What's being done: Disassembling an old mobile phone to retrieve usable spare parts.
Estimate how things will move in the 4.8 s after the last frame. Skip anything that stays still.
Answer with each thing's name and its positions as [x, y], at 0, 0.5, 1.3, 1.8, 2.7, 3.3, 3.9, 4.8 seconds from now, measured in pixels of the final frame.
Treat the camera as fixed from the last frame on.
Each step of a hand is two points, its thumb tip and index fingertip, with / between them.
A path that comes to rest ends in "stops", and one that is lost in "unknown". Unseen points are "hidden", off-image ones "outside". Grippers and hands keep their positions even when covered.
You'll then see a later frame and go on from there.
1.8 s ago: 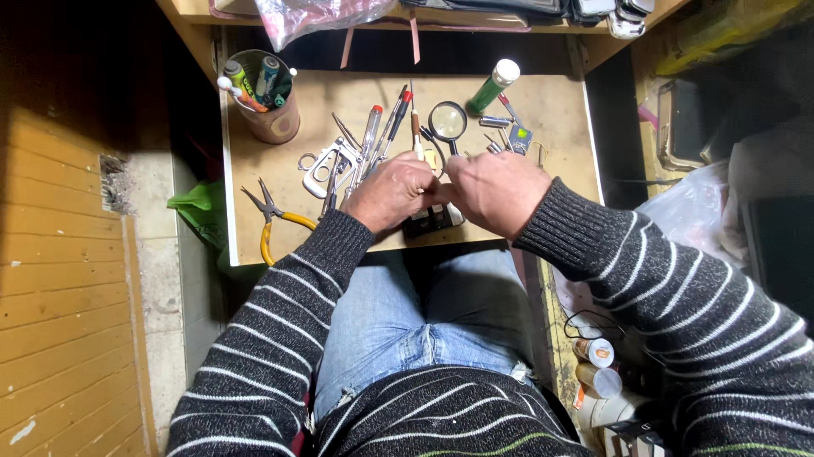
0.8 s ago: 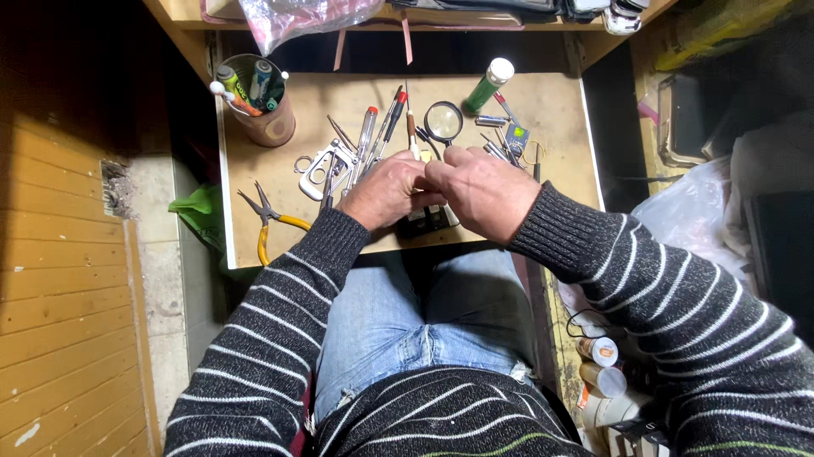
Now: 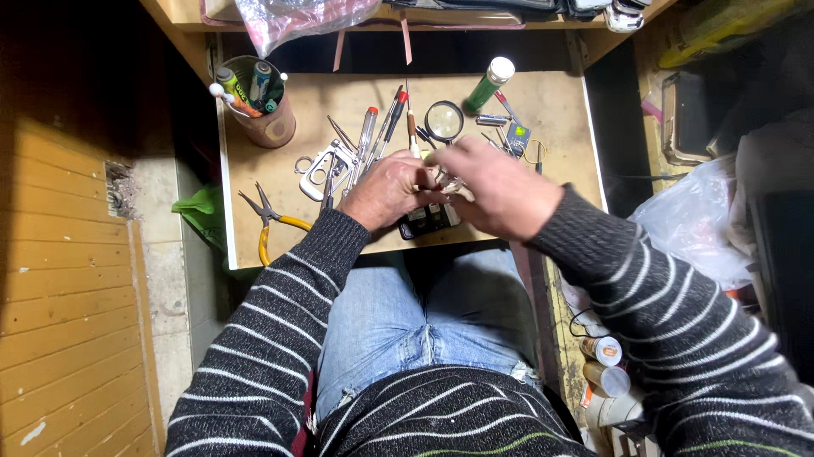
screwdriver with translucent purple and red handle: [436, 176] [425, 156] [398, 132] [377, 138] [380, 186] [396, 191] [499, 242] [489, 212]
left hand: [448, 200]/[438, 200] [444, 182]/[436, 186] [439, 157]/[430, 167] [426, 156]/[419, 169] [421, 206]/[418, 205] [430, 208]/[430, 204] [468, 250]/[462, 253] [421, 235]/[413, 197]
right hand: [459, 193]/[437, 191] [448, 204]/[447, 194] [438, 191]/[440, 181] [460, 145]/[459, 142] [451, 129]/[450, 124] [471, 147]/[468, 142] [496, 245]/[492, 222] [481, 212]/[480, 201]

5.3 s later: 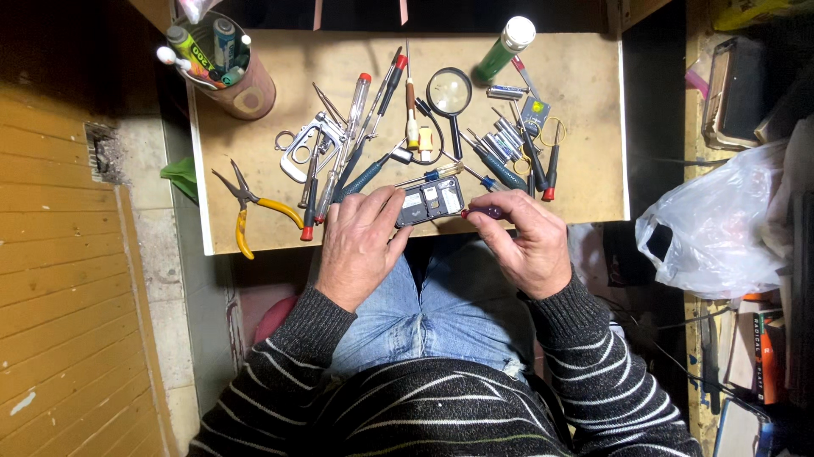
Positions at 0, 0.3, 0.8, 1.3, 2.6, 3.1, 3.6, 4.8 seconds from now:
screwdriver with translucent purple and red handle: [481, 213] [478, 212] [479, 210] [478, 212] [466, 220] [465, 232] [469, 226] [476, 221]
left hand: [410, 229]/[404, 193] [409, 228]/[403, 193] [410, 229]/[403, 193] [409, 229]/[403, 192] [409, 229]/[402, 194] [410, 229]/[403, 193] [410, 229]/[403, 193] [425, 218]/[431, 205]
right hand: [472, 211]/[472, 201] [466, 212]/[467, 199] [466, 209]/[466, 199] [467, 210]/[468, 199] [461, 220]/[456, 211] [459, 240]/[453, 226] [463, 231]/[460, 216] [465, 225]/[464, 209]

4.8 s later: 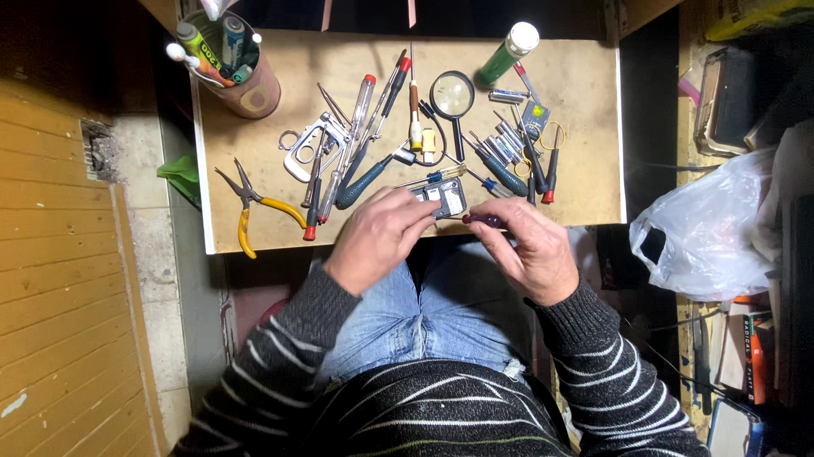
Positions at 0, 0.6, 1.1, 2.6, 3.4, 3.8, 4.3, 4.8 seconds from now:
screwdriver with translucent purple and red handle: [481, 220] [476, 197] [474, 195] [471, 208] [488, 223] stops
left hand: [428, 217]/[434, 204] [448, 210]/[456, 208] [447, 210]/[455, 210] [428, 213]/[433, 210] [418, 234]/[423, 217] [421, 230]/[431, 220] [426, 231]/[443, 222] [427, 231]/[444, 222]
right hand: [470, 224]/[470, 208] [463, 199]/[467, 180] [462, 197]/[464, 181] [459, 211]/[466, 200] [476, 227]/[478, 212] [488, 222]/[496, 217] [491, 224]/[499, 221] [486, 229]/[494, 223]

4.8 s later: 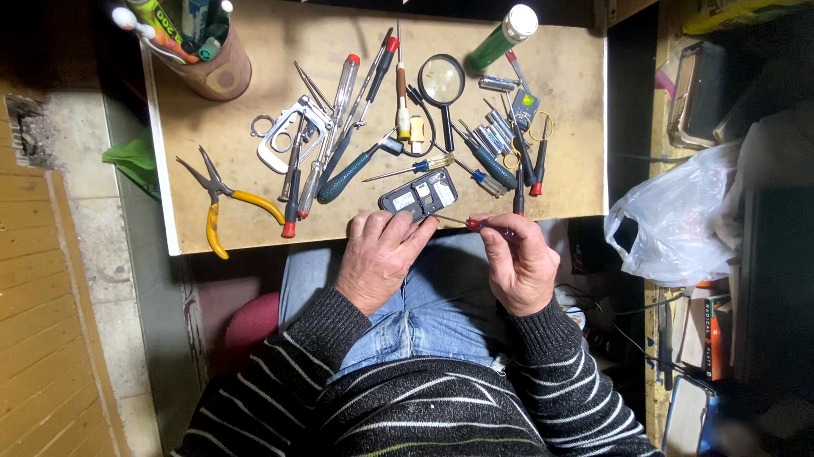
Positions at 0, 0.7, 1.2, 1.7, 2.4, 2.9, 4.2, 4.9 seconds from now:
old black mobile phone: [418, 196] [417, 196] [418, 196] [418, 199] [440, 197] [439, 193] [441, 191] hidden
screwdriver with translucent purple and red handle: [480, 225] [477, 224] [470, 225] [459, 218] [456, 214] [462, 219] hidden hidden
left hand: [418, 228]/[437, 218] [418, 227]/[435, 217] [418, 228]/[435, 218] [409, 234]/[424, 223] [440, 216]/[442, 226] [443, 214]/[442, 223] [434, 218]/[429, 224] [453, 217]/[459, 222]
right hand: [483, 227]/[491, 221] [481, 228]/[487, 219] [461, 226]/[467, 217] [448, 217]/[461, 210] [439, 230]/[441, 202] [456, 231]/[474, 224] [438, 214]/[486, 225] [435, 200]/[480, 211]

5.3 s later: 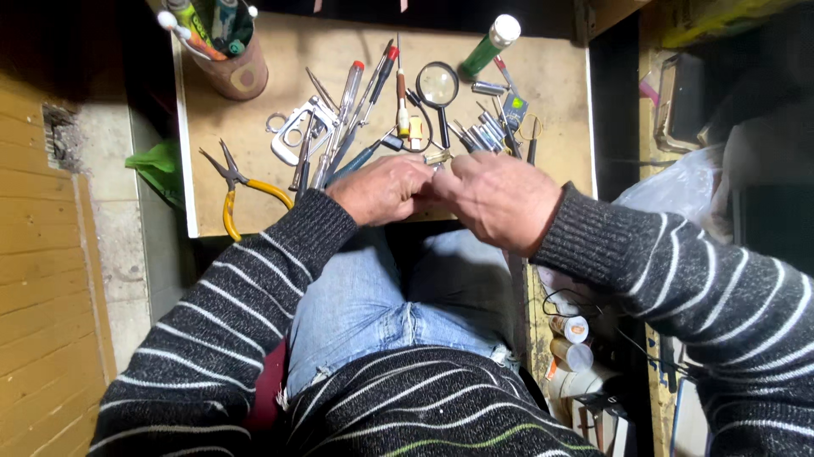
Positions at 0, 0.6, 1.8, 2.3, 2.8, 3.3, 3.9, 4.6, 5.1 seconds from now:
left hand: [442, 199]/[442, 211] [442, 202]/[437, 210] [453, 203]/[454, 207] [452, 206]/[445, 207] [440, 201]/[426, 203] [447, 206]/[441, 203] [443, 205]/[446, 205] [458, 204]/[459, 207] [458, 206]/[446, 209]
right hand: [455, 200]/[467, 197] [426, 194]/[490, 204] [448, 192]/[461, 184] [450, 198]/[461, 193] [437, 200]/[474, 192] [459, 191]/[468, 188] [465, 197]/[476, 196] [451, 199]/[455, 200] [459, 205]/[471, 205]

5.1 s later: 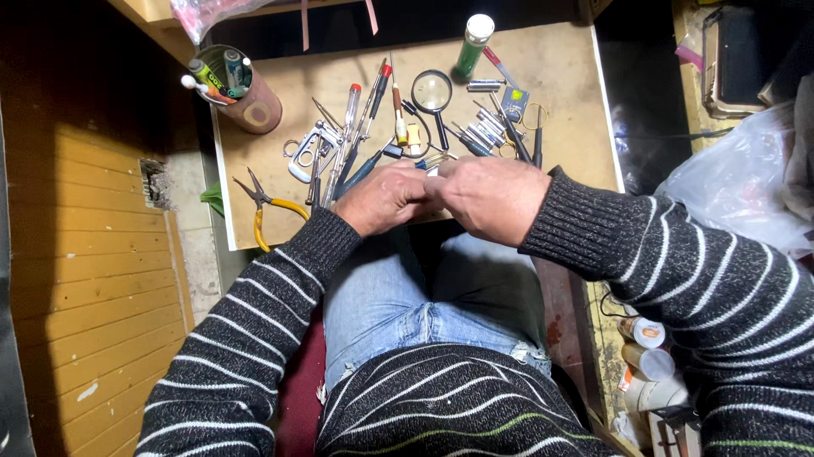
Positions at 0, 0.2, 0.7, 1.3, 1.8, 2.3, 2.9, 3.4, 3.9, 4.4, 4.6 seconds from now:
old black mobile phone: [432, 175] [434, 173] hidden hidden hidden hidden [428, 191] [422, 193] stops
left hand: [449, 202]/[439, 207] [450, 205]/[430, 208] [446, 205]/[442, 208] [448, 201]/[446, 206] [451, 202]/[454, 203] [449, 206]/[455, 205] [433, 187]/[434, 187] [418, 189]/[425, 188] stops
right hand: [444, 201]/[459, 200] [436, 199]/[461, 198] [440, 193]/[461, 198] [443, 200]/[452, 195] [438, 195]/[445, 194] [444, 200]/[445, 195] [464, 181]/[467, 172] [432, 215]/[433, 193] [429, 210]/[433, 201] [431, 213]/[434, 198] [429, 218]/[434, 199]

